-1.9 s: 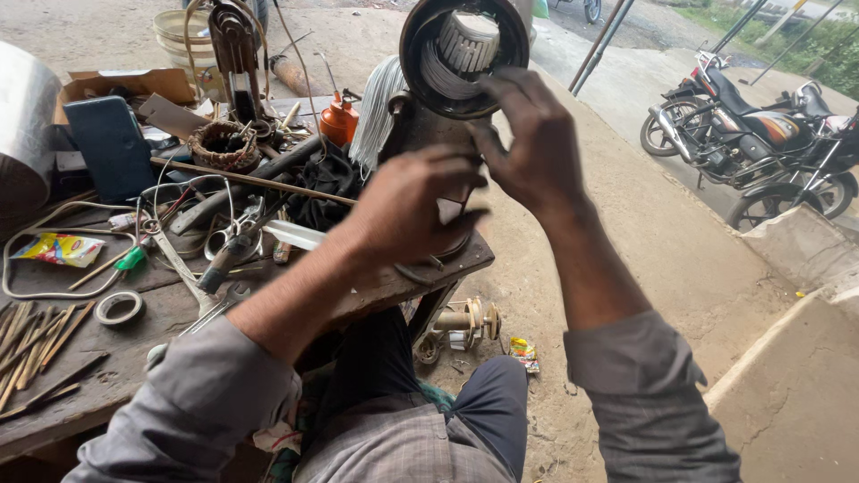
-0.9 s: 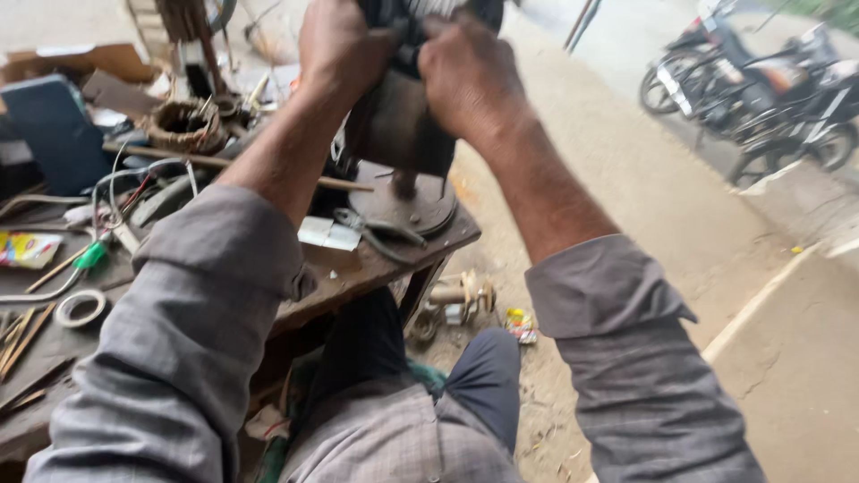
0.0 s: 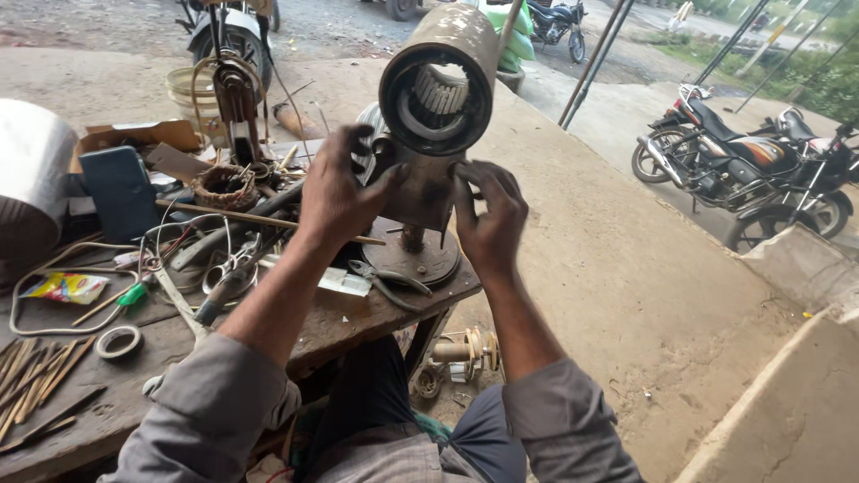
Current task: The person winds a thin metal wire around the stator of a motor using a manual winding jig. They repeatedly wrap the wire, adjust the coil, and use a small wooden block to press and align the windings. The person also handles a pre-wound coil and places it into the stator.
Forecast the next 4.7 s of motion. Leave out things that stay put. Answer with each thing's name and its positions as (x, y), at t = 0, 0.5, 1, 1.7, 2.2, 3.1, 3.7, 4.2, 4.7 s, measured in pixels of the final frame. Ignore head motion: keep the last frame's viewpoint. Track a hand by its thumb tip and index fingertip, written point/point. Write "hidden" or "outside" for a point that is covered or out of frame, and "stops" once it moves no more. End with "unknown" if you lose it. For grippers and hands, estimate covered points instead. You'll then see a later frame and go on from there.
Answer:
off-white folded insulation strip: (336, 282) (336, 282) (336, 282) (336, 282) (336, 282) (306, 289) (352, 269) (376, 303) (411, 297)
off-white folded insulation strip: hidden hidden hidden hidden hidden (309, 280) (366, 241) (402, 258) (343, 177)
left hand: (399, 170)/(366, 135) (291, 121)/(254, 93) (396, 158)/(371, 109) (429, 123)/(390, 99) (311, 234)/(302, 209) (296, 274)/(289, 272) (394, 317)/(392, 292) (376, 274)/(357, 223) (354, 209)/(348, 192)
right hand: (459, 183)/(459, 170) (520, 238)/(523, 232) (429, 321)/(430, 300) (460, 162)/(448, 141) (490, 241)/(498, 229) (389, 356)/(385, 329) (380, 330)/(409, 217) (408, 294)/(411, 274) (448, 319)/(441, 279)

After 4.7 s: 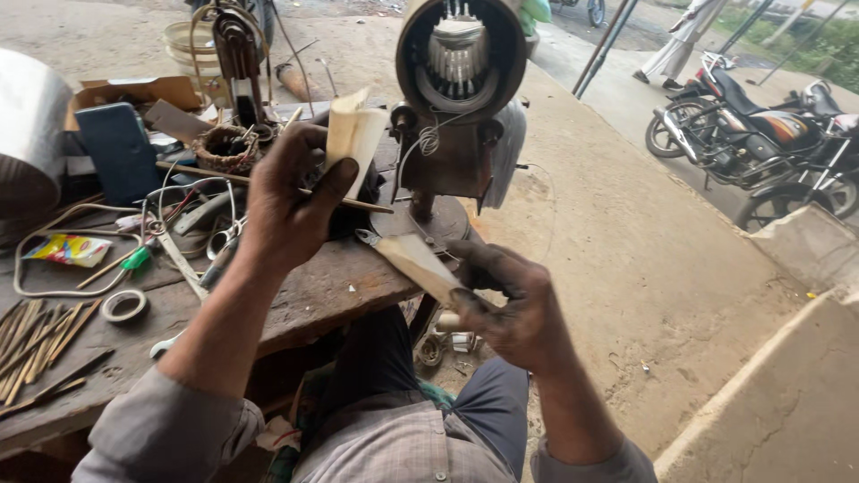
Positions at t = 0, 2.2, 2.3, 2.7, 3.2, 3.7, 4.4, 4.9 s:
cylindrical motor stator on swivel jig: (460, 51) hidden (480, 62) (470, 65) (474, 53) (480, 54) (480, 54) (479, 65)
off-white folded insulation strip: (423, 271) (513, 114) (514, 114) (505, 94) (495, 73) (501, 62) stops
off-white folded insulation strip: (352, 141) hidden (390, 65) (395, 71) (397, 64) (458, 179) (398, 242) (480, 227)
right hand: (459, 293)/(453, 253) (546, 127)/(531, 114) (543, 123)/(530, 110) (506, 78)/(502, 87) (509, 85)/(508, 80) (428, 195)/(422, 148) (425, 266)/(426, 250) (496, 240)/(491, 215)

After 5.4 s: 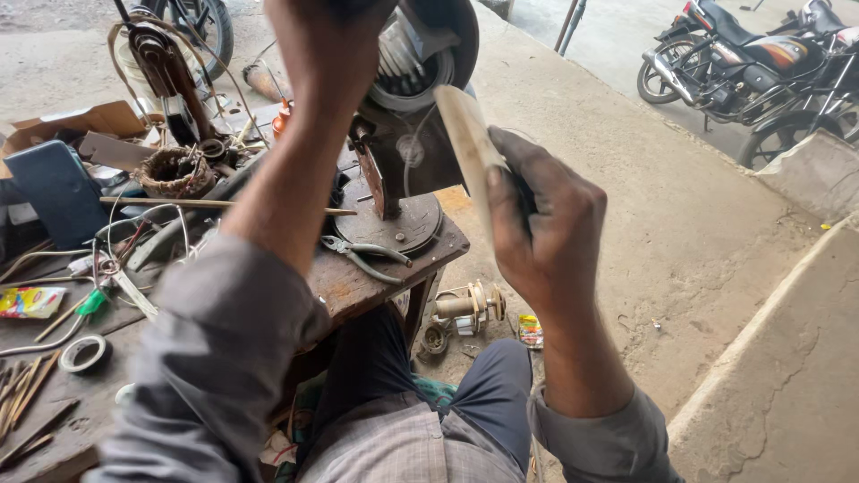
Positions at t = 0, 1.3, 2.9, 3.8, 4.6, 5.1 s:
cylindrical motor stator on swivel jig: hidden (399, 42) (351, 53) stops
off-white folded insulation strip: (470, 154) (405, 57) (339, 41) stops
single loop coil of silver wire: hidden hidden (453, 138) (451, 139) (563, 144) (551, 256)
right hand: (498, 169)/(496, 135) (431, 107)/(431, 104) (462, 185)/(457, 169) (453, 199)/(457, 179) (517, 161)/(516, 151) (463, 224)/(472, 199)

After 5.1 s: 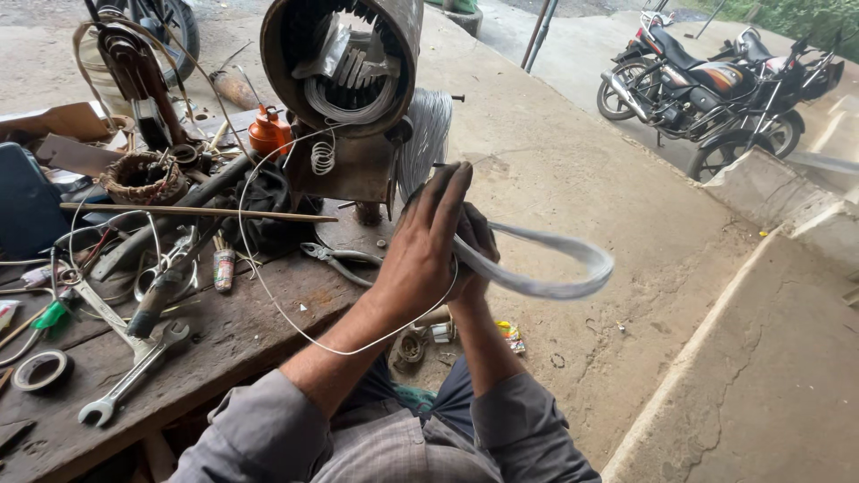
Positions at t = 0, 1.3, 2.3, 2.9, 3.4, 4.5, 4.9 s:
single loop coil of silver wire: (530, 260) (479, 321) (569, 254) (461, 230) (450, 229) (461, 199) (460, 214)
thick bundle of silver wire coils: (425, 138) (425, 138) (425, 138) (425, 138) (424, 144) (437, 134) (446, 131)
left hand: (467, 238)/(458, 167) (474, 275)/(480, 217) (450, 210)/(457, 228) (485, 230)/(480, 203) (428, 213)/(410, 198) (427, 199)/(431, 186) (432, 193)/(440, 188)
right hand: (445, 231)/(453, 206) (465, 283)/(491, 275) (611, 158)/(594, 180) (448, 187)/(452, 173) (452, 169)/(455, 172) (484, 127)/(488, 132) (501, 136)/(503, 141)

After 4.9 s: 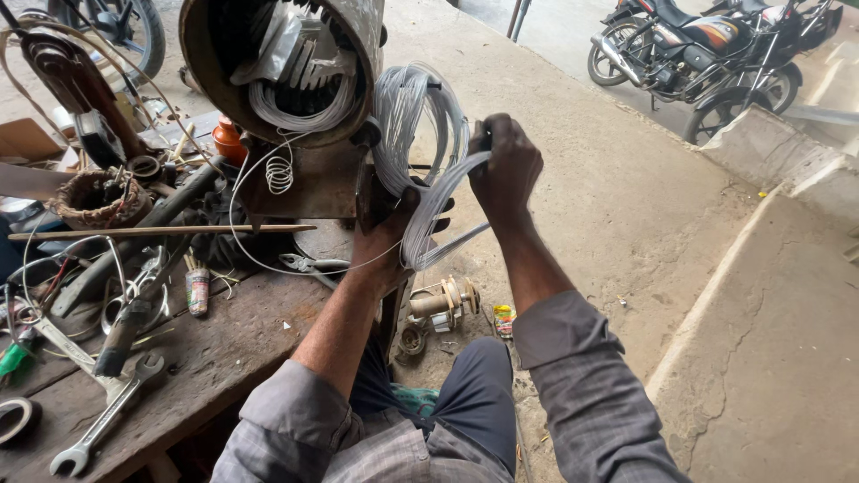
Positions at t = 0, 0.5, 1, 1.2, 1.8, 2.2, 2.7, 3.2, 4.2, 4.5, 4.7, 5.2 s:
single loop coil of silver wire: (447, 211) (453, 180) (445, 173) (434, 169) (446, 173) (456, 183) (447, 199) (439, 317) (478, 344) (419, 376) (398, 365) (277, 331)
thick bundle of silver wire coils: (419, 131) (407, 137) (408, 128) (409, 115) (417, 111) (424, 109) (410, 129) (413, 125) (412, 168) stops
left hand: (413, 194)/(422, 187) (406, 197)/(412, 187) (414, 210)/(409, 193) (411, 214)/(408, 198) (414, 209)/(410, 191) (419, 209)/(407, 185) (417, 202)/(407, 182) (420, 196)/(406, 172) (367, 355)/(361, 348) (412, 452)/(340, 347) (390, 433)/(377, 368) (168, 381)/(121, 249)
right hand: (486, 124)/(488, 128) (456, 127)/(457, 112) (448, 110)/(452, 107) (453, 96)/(457, 97) (461, 92)/(468, 97) (476, 94)/(484, 102) (476, 122)/(485, 128) (458, 229)/(464, 228) (499, 253)/(525, 238) (441, 266)/(461, 253) (434, 250)/(453, 236) (331, 252)/(345, 190)

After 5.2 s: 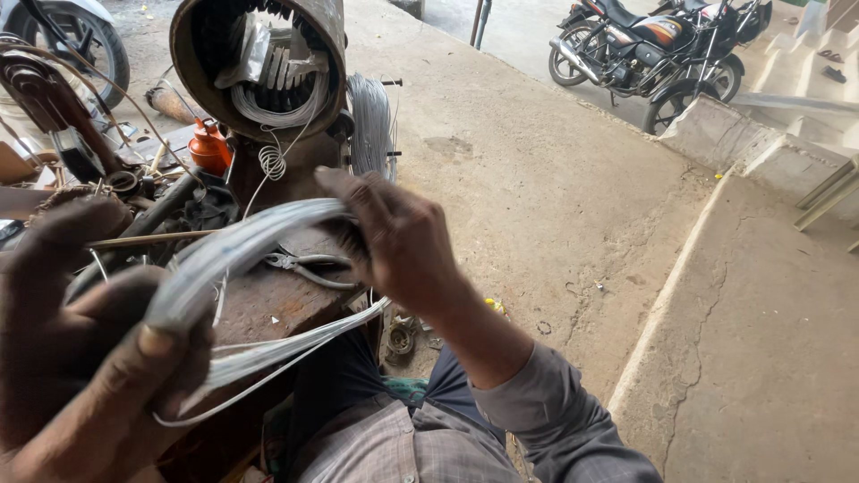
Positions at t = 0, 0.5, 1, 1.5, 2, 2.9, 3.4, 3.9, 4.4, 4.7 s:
single loop coil of silver wire: (268, 295) (263, 285) (285, 244) (250, 221) (264, 220) (274, 199) (363, 205) (342, 209) (331, 170) (308, 205)
left hand: (176, 334)/(125, 225) (223, 323)/(122, 169) (225, 284)/(206, 215) (187, 235)/(200, 166) (184, 162)/(210, 173) (201, 167)/(231, 145) (343, 218)/(347, 207) (345, 247)/(379, 128) (355, 131)/(342, 57) (308, 152)/(330, 69)
right hand: (312, 228)/(320, 171) (250, 240)/(238, 182) (276, 201)/(264, 143) (273, 146)/(268, 133) (336, 90)/(284, 108) (445, 115)/(404, 124) (437, 104)/(412, 120) (371, 140)/(363, 123) (348, 278)/(421, 188) (423, 190)/(408, 163)

